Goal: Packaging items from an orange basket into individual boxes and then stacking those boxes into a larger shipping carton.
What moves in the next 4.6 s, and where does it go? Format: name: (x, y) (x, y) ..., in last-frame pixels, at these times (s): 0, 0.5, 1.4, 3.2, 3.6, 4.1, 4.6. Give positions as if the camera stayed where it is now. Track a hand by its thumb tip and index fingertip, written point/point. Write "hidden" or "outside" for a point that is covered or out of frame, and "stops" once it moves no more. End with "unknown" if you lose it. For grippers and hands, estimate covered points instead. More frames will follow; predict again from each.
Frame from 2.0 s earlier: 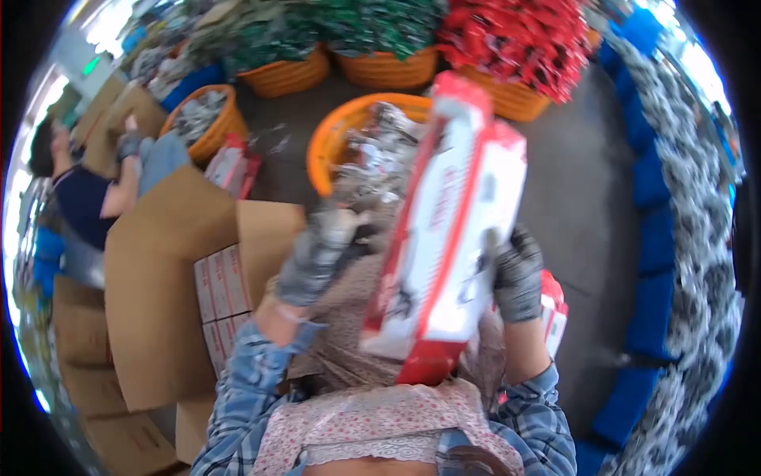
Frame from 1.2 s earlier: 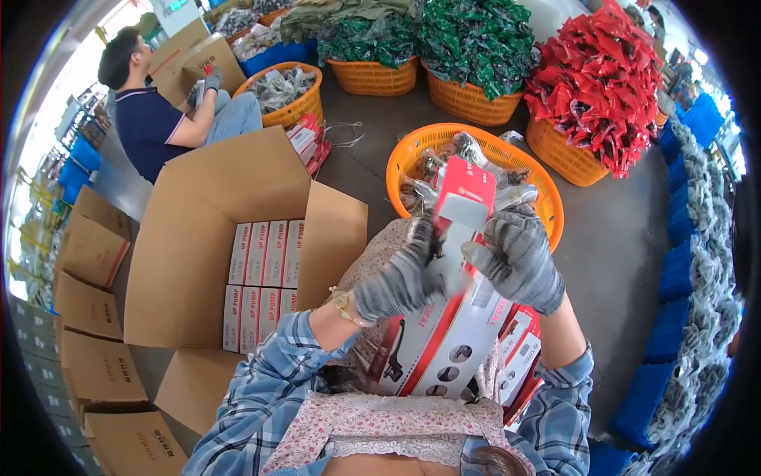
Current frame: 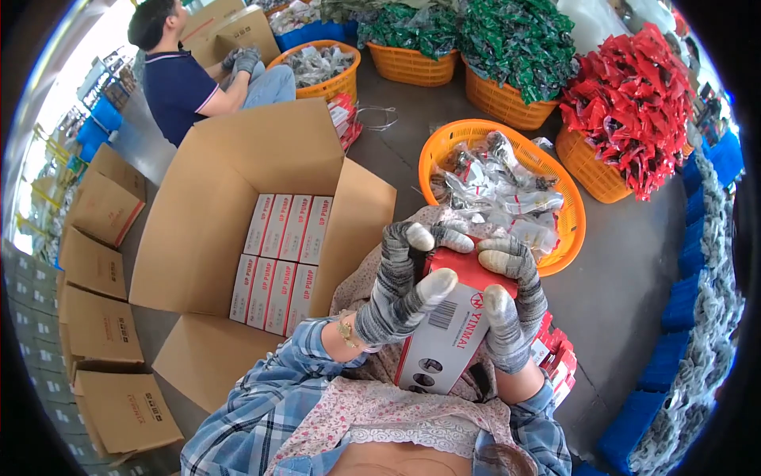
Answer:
red and white pump box: (452, 319) (438, 321) (401, 167) (560, 176) (490, 174) (492, 216) (509, 189)
pump part in clear plastic bag: hidden hidden hidden (618, 205) (551, 180) (538, 215) (513, 236)
left hand: (450, 288)/(431, 239) (439, 251)/(440, 238) (392, 172)/(378, 125) (557, 224)/(526, 144) (519, 218)/(479, 133) (529, 248)/(499, 141) (518, 267)/(487, 138)
right hand: (475, 294)/(487, 260) (487, 266)/(475, 250) (450, 204)/(451, 161) unknown

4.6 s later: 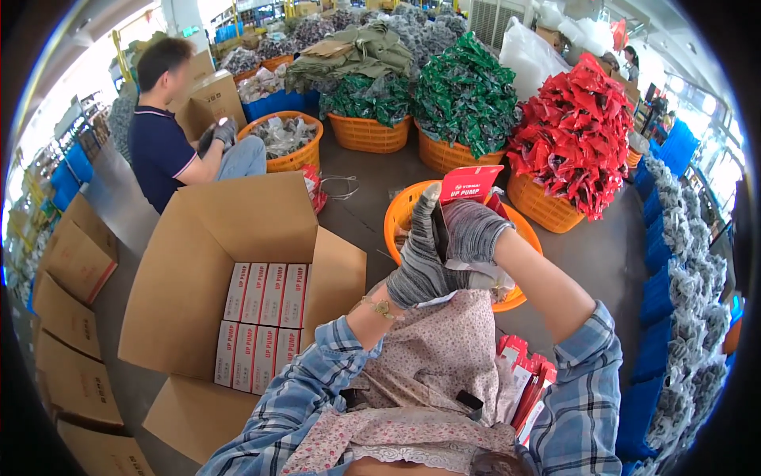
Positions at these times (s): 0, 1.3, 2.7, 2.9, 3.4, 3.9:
red and white pump box: (466, 232) (455, 221) (444, 224) (442, 220) (425, 220) (430, 235)
pump part in clear plastic bag: (476, 271) (441, 229) (442, 235) (439, 236) hidden hidden
left hand: (482, 289)/(445, 195) (444, 252)/(431, 212) (430, 236)/(432, 210) (429, 235)/(429, 207) (411, 238)/(399, 195) (418, 249)/(409, 208)
right hand: (446, 243)/(446, 236) (449, 232)/(461, 195) (482, 229)/(473, 198) (454, 232)/(462, 199) (441, 230)/(446, 206) (438, 239)/(438, 217)

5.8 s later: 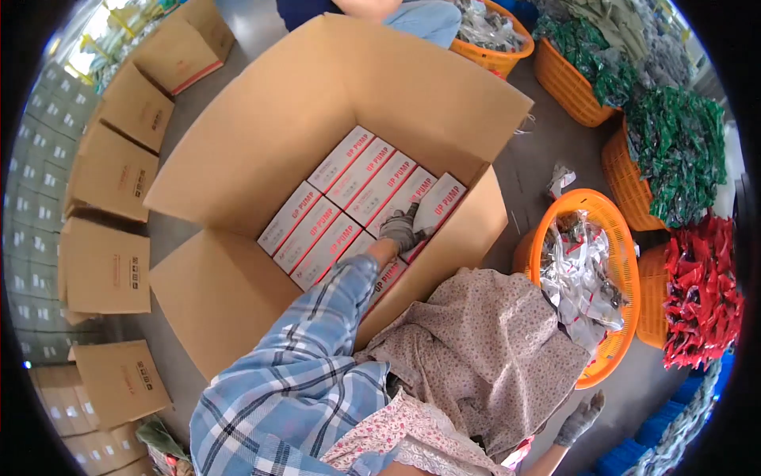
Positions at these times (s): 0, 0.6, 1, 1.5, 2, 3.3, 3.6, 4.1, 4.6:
red and white pump box: hidden (485, 426) (482, 422) (488, 425) (615, 443) (515, 337) (515, 333) (518, 337) (518, 341)
small stack of flat red and white boxes: hidden (486, 427) (486, 427) (486, 427) (486, 427) (485, 421) (484, 419) (480, 416) (475, 404)
left hand: (424, 227)/(413, 202) (367, 204)/(373, 205) (436, 169)/(433, 153) (464, 209)/(462, 192) (588, 348)/(598, 324) (495, 358)/(504, 339) (493, 356)/(502, 336) (500, 358)/(506, 340) (499, 356)/(507, 341)
right hand: (588, 402)/(599, 396) (479, 445)/(498, 455) (487, 425)/(497, 435) (501, 415)/(518, 431) (618, 473)/(623, 467) (477, 422)/(474, 430) (481, 422)/(475, 425) (481, 419)/(476, 417) (479, 416)/(466, 407)

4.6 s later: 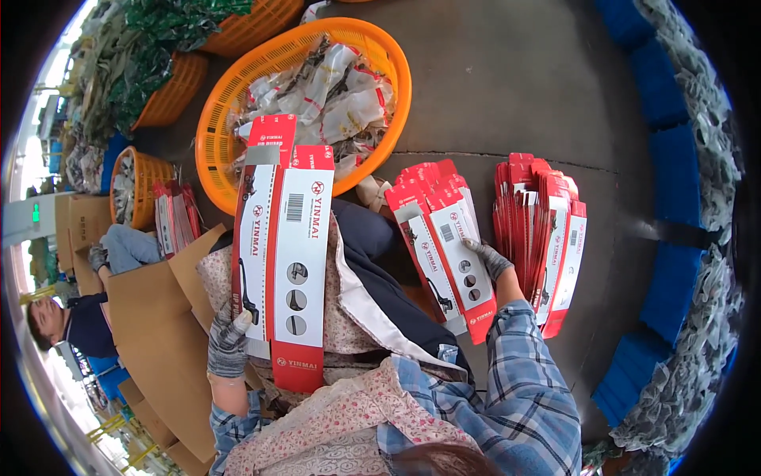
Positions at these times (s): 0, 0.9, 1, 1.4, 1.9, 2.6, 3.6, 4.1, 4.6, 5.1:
red and white pump box: (284, 252) (294, 253) (290, 253) (240, 248) (242, 259) (216, 283) (149, 368) (183, 409) (184, 424) (198, 426)
thick stack of flat red and white boxes: (541, 240) (541, 240) (541, 240) (538, 240) (533, 237) (535, 201) stops
left hand: (245, 315)/(243, 296) (250, 315)/(245, 293) (249, 317)/(245, 294) (214, 325)/(210, 302) (214, 325)/(210, 306) (240, 345)/(217, 320) (177, 374)/(156, 322) (155, 391)/(119, 352) (153, 391)/(127, 368) (161, 380)/(147, 350)
right hand: (467, 243)/(470, 242) (412, 259)/(445, 213) (414, 252)/(452, 209) (562, 224)/(591, 233) (546, 238)/(560, 232) (179, 221)/(186, 150) (109, 362)/(72, 346) (156, 387)/(141, 355) (151, 398)/(138, 360) (142, 401)/(145, 370)

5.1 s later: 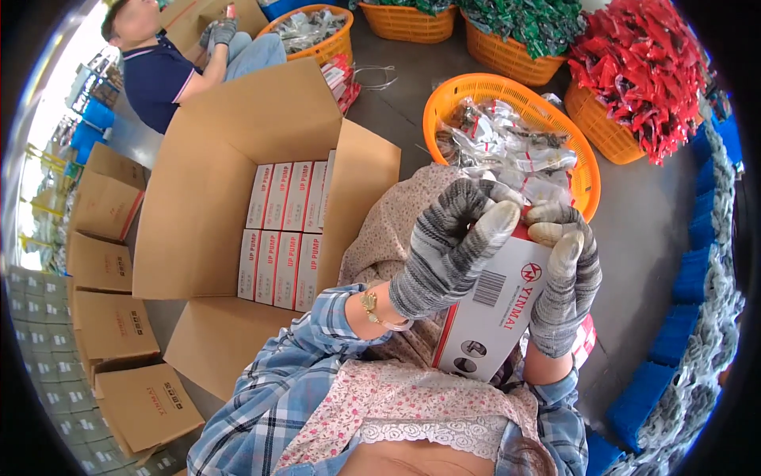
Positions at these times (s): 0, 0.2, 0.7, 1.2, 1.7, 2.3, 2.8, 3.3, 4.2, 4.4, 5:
red and white pump box: (493, 297) (481, 264) (384, 122) (338, 236) (340, 230) (489, 109) (358, 96) (248, 115) (373, 89) (399, 128) (392, 146)
pump part in clear plastic bag: hidden hidden (559, 174) (556, 186) (548, 180) (640, 200) (595, 100) (587, 120) hidden hidden hidden
left hand: (512, 229)/(507, 193) (457, 211)/(449, 179) (315, 129)/(340, 76) (266, 113)/(298, 131) (283, 125)/(320, 128) (486, 115)/(439, 57) (525, 123)/(476, 61) (533, 171)/(475, 84) (474, 187)/(438, 114) (457, 181)/(423, 117) (466, 220)/(459, 183)
right hand: (565, 236)/(542, 214) (520, 225)/(517, 185) (409, 205)/(438, 127) (558, 163)/(555, 167) (556, 181)/(548, 175) (638, 222)/(619, 203) (673, 154)/(677, 106) (681, 143)/(648, 94) (471, 145)/(471, 107) (491, 210)/(487, 146) (494, 220)/(499, 186)

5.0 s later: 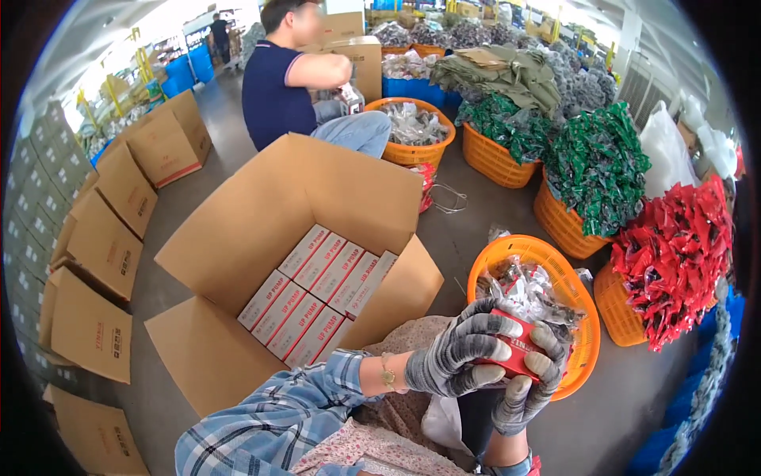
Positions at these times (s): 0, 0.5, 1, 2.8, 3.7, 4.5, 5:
red and white pump box: (505, 347) (413, 330) (303, 323) (353, 353) (353, 353) hidden hidden
left hand: (492, 377)/(502, 354) (464, 367)/(467, 316) (313, 304)/(316, 297) (447, 354)/(436, 349) (461, 369)/(462, 352) (464, 403)/(480, 381) (462, 394)/(476, 376)
right hand: (513, 385)/(526, 363) (471, 391)/(510, 344) (497, 401)/(526, 379) (571, 455)/(576, 450) (454, 409)/(473, 387) (519, 332)/(522, 326) (558, 415)/(567, 412)

